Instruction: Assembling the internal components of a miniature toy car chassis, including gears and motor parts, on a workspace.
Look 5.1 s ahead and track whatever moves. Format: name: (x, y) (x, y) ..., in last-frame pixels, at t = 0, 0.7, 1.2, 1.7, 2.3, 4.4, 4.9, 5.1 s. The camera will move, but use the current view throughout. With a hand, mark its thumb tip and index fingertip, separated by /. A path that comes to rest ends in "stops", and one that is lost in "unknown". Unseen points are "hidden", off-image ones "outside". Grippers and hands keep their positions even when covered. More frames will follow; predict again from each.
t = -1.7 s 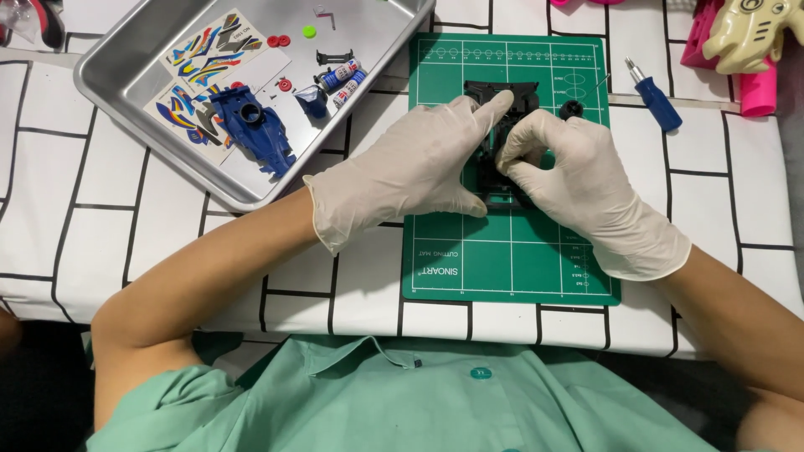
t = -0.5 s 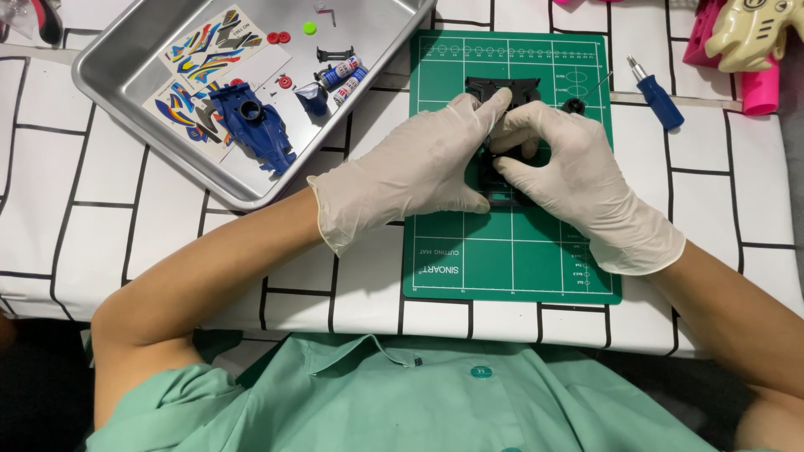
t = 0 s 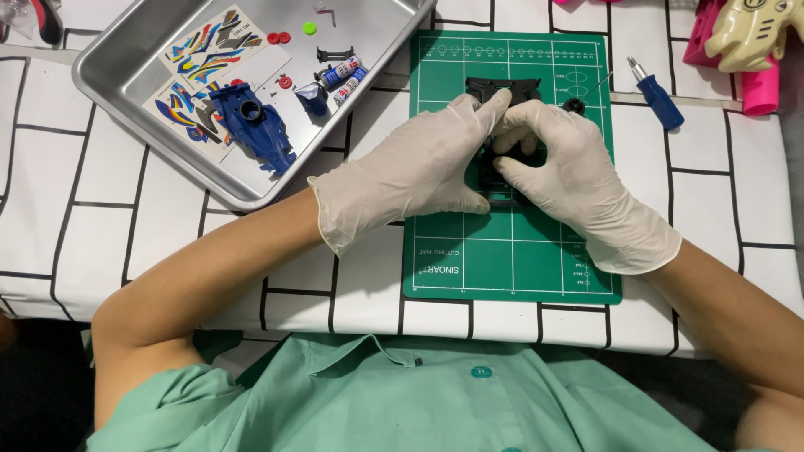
left hand: (482, 217)/(505, 96) (482, 216)/(504, 95) (483, 217)/(505, 95) (483, 217)/(504, 95) (439, 82)/(431, 93) unknown
right hand: (506, 161)/(497, 134) (505, 152)/(498, 136) (507, 151)/(500, 136) (507, 152)/(499, 139) (522, 133)/(518, 125) (528, 129)/(526, 125) (530, 126)/(528, 123) (533, 121)/(532, 117)

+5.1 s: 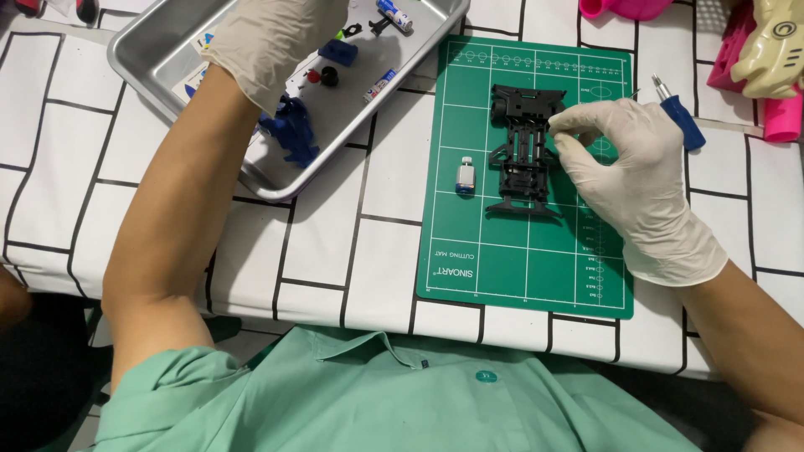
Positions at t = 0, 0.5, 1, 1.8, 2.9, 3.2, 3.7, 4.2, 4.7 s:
small bent metal contact strip: hidden hidden (547, 136) (566, 131) hidden hidden hidden hidden hidden
right hand: (557, 128)/(557, 124) (544, 150)/(556, 121) (556, 143)/(609, 104) (570, 134)/(620, 99) (546, 166)/(546, 151) (547, 146)/(544, 152) (535, 152)/(537, 148) (534, 162)/(532, 141) (535, 166)/(529, 145)

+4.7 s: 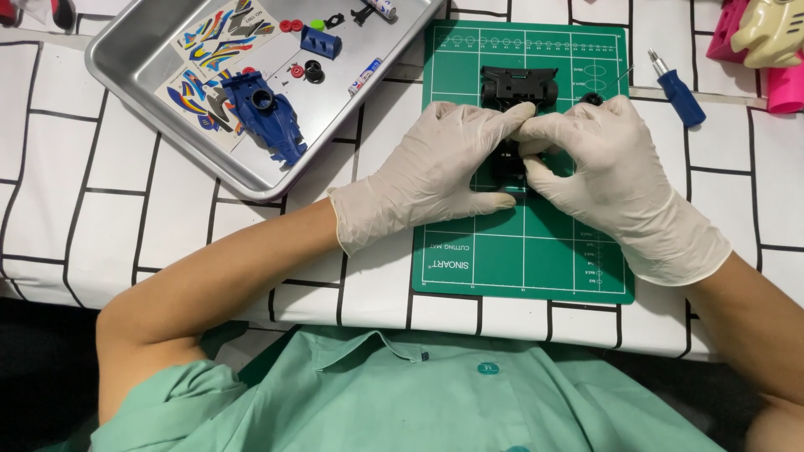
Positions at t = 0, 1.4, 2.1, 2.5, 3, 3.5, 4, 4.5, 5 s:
right hand: (530, 152)/(522, 132) (540, 137)/(532, 117) (534, 149)/(527, 121) (533, 149)/(526, 128) (534, 147)/(532, 123) (533, 145)/(530, 127) (533, 143)/(528, 124) (535, 141)/(528, 123) (529, 155)/(514, 142)

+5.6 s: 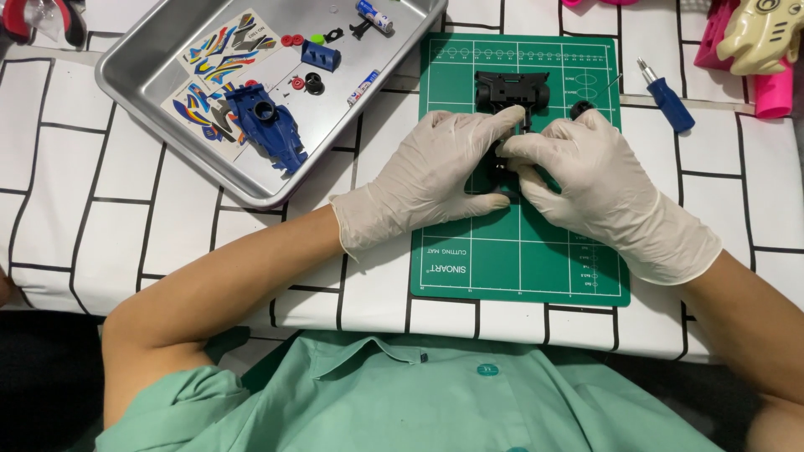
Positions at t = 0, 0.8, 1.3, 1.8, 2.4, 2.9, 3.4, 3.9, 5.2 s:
small silver motor with blue end: hidden hidden hidden hidden hidden (453, 169) (464, 165) (516, 171) (516, 152)
left hand: (505, 208)/(520, 125) (506, 208)/(519, 124) (506, 206)/(521, 119) (505, 208)/(520, 118) (500, 221)/(513, 115) (445, 204)/(447, 160) (453, 180)/(466, 150) (519, 204)/(521, 147) (508, 169)/(514, 142)
right hand: (519, 160)/(509, 149) (531, 153)/(512, 143) (530, 149)/(514, 145) (526, 156)/(508, 152) (556, 128)/(534, 122) (554, 120)/(534, 109) (550, 131)/(529, 122) (514, 166)/(523, 156) (521, 163)/(523, 134)

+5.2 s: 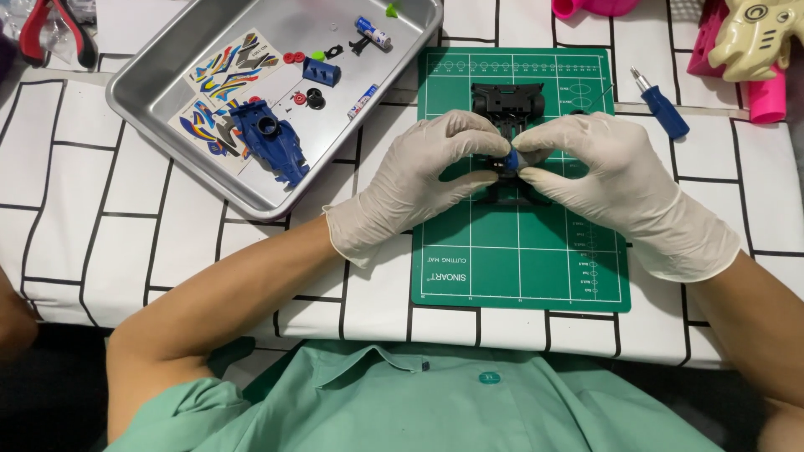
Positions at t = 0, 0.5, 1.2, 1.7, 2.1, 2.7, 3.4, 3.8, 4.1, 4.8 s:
left hand: (503, 178)/(508, 151) (498, 193)/(508, 151) (495, 188)/(513, 163) (498, 185)/(511, 166) (494, 181)/(506, 171) (492, 184)/(514, 148) (494, 184)/(518, 160) (498, 182)/(514, 164) (494, 181)/(513, 162) (490, 177)/(503, 164)
right hand: (516, 171)/(517, 143) (513, 178)/(510, 151) (512, 174)/(504, 155) (516, 168)/(507, 158) (518, 169)/(510, 162) (523, 164)/(517, 159) (521, 160)/(517, 152) (525, 163)/(518, 160) (518, 161)/(515, 153) (515, 160)/(512, 150)

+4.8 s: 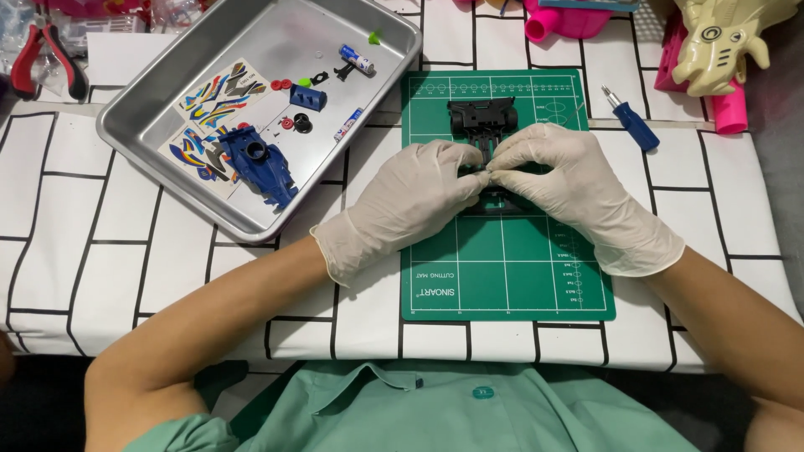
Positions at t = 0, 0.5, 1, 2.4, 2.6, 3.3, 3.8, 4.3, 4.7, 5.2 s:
right hand: (494, 176)/(491, 167) (495, 173)/(489, 167) (493, 172)/(486, 165) (496, 178)/(488, 166) (495, 178)/(489, 168) (496, 179)/(490, 169) (495, 179)/(484, 165) (497, 177)/(485, 162) (496, 176)/(486, 164) (511, 157)/(493, 150)

